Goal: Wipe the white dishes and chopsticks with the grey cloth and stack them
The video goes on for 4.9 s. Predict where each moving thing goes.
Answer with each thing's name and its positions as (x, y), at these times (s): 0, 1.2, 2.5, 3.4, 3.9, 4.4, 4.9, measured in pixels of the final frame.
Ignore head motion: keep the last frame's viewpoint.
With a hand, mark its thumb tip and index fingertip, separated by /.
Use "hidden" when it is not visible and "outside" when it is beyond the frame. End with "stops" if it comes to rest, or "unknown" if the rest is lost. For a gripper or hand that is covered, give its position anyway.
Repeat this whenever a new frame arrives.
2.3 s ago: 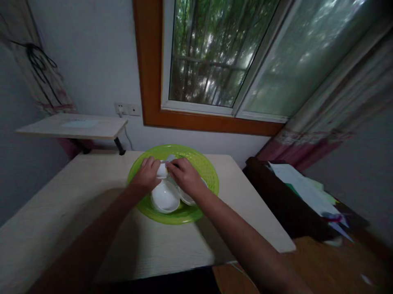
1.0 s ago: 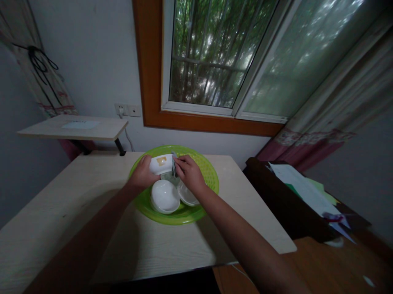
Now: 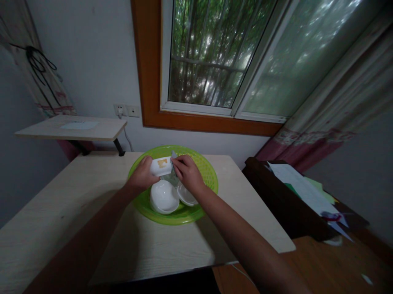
grey cloth: (174, 161) (172, 163) (165, 162) (168, 161) (176, 161) (175, 163) (175, 165)
left hand: (157, 176)/(154, 166) (164, 174)/(157, 158) (163, 175)/(156, 162) (163, 175)/(155, 162) (159, 169)/(149, 158) (161, 171)/(152, 155) (163, 171)/(154, 156)
right hand: (174, 167)/(169, 161) (172, 173)/(167, 156) (169, 171)/(162, 161) (173, 168)/(166, 157) (175, 164)/(174, 154) stops

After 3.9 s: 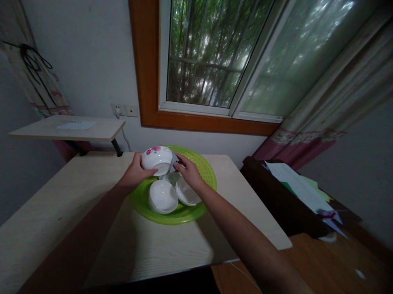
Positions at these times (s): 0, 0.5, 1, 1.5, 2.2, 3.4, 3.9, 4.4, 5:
left hand: (158, 169)/(148, 158) (160, 171)/(150, 155) (162, 170)/(152, 156) (162, 174)/(153, 156) (163, 171)/(155, 155) (161, 170)/(148, 159) (159, 169)/(147, 158) (159, 168)/(147, 158) (157, 165)/(144, 157)
right hand: (174, 164)/(173, 153) (173, 165)/(174, 155) (174, 165)/(175, 155) (174, 165)/(175, 154) (173, 167)/(173, 155) (174, 164)/(172, 151) (170, 167)/(169, 151) (169, 172)/(170, 152) (169, 172)/(166, 154)

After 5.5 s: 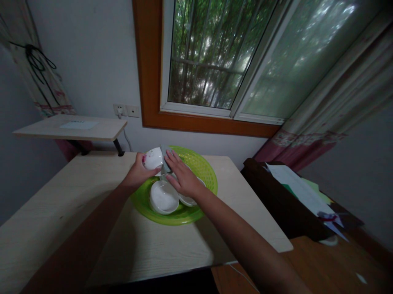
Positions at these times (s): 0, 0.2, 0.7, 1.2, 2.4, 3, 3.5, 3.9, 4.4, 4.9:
white bowl with pink flowers: (154, 159) (153, 160) (154, 156) (153, 161) (156, 160) (163, 161) (158, 161) (154, 163) (154, 161) (154, 159)
grey cloth: (167, 159) (165, 158) (167, 164) (165, 158) (169, 159) (180, 160) (176, 161) (168, 158) (165, 162) (165, 163)
left hand: (160, 168)/(148, 159) (160, 168)/(149, 159) (156, 163)/(144, 155) (161, 169)/(150, 159) (160, 166)/(152, 157) (157, 166)/(161, 156) (151, 161)/(155, 154) stops
right hand: (166, 178)/(165, 157) (166, 177)/(161, 159) (170, 172)/(171, 152) (165, 179)/(161, 159) (168, 173)/(168, 152) (174, 165)/(177, 151) (177, 162)/(171, 155) (167, 175)/(159, 165) (167, 177)/(161, 165) (168, 177)/(162, 168)

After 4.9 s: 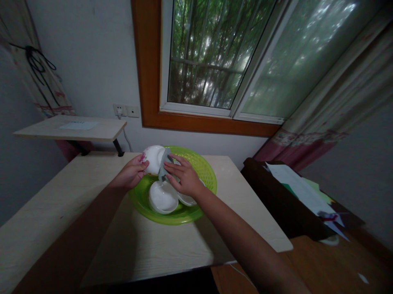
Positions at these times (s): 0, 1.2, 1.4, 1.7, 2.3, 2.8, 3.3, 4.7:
right hand: (167, 177)/(162, 168) (167, 179)/(160, 165) (168, 173)/(164, 158) (169, 175)/(163, 167) (171, 172)/(165, 167) (170, 171)/(165, 160) (166, 178)/(162, 160) (169, 178)/(161, 164)

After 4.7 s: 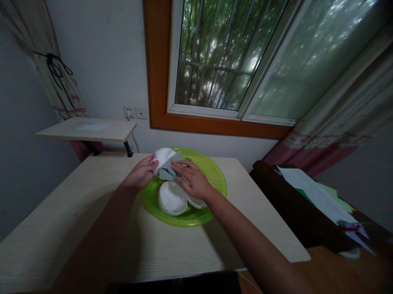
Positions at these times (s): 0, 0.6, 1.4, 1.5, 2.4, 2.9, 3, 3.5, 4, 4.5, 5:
white bowl with pink flowers: (164, 159) (164, 160) (165, 169) (164, 168) (165, 160) (165, 160) (166, 160) (176, 164) (180, 164) (182, 162) (176, 162)
grey cloth: (170, 167) (171, 170) (170, 170) (169, 170) (174, 168) (180, 171) (182, 170) (194, 163) (190, 165) (192, 162) (190, 159)
left hand: (161, 163)/(164, 154) (161, 161)/(163, 154) (165, 168)/(170, 160) (164, 166)/(169, 158) (160, 163)/(164, 153) (159, 161)/(161, 152) (161, 162)/(163, 153) (171, 176)/(171, 174) (173, 177)/(176, 177) (173, 158)/(178, 158) (169, 152)/(171, 154)
right hand: (179, 180)/(171, 166) (179, 177)/(173, 167) (177, 174)/(175, 157) (177, 174)/(175, 157) (178, 174)/(180, 154) (185, 169)/(183, 160) (187, 165)/(186, 158) (198, 157)/(193, 151) (193, 160)/(192, 152) (197, 158)/(195, 151) (191, 160)/(194, 159)

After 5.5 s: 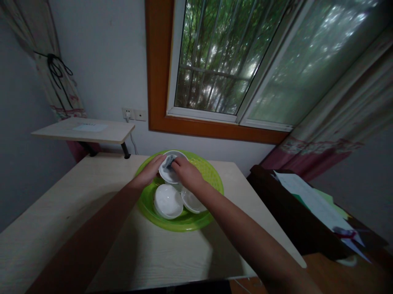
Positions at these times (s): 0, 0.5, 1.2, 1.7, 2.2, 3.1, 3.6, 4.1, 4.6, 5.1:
right hand: (173, 170)/(170, 168) (163, 195)/(160, 173) (163, 190)/(170, 179) (163, 188)/(165, 166) (163, 188)/(167, 176) (164, 186)/(166, 175) (164, 181)/(171, 167) (162, 190)/(163, 172) (165, 182)/(174, 176) (164, 182)/(166, 170)

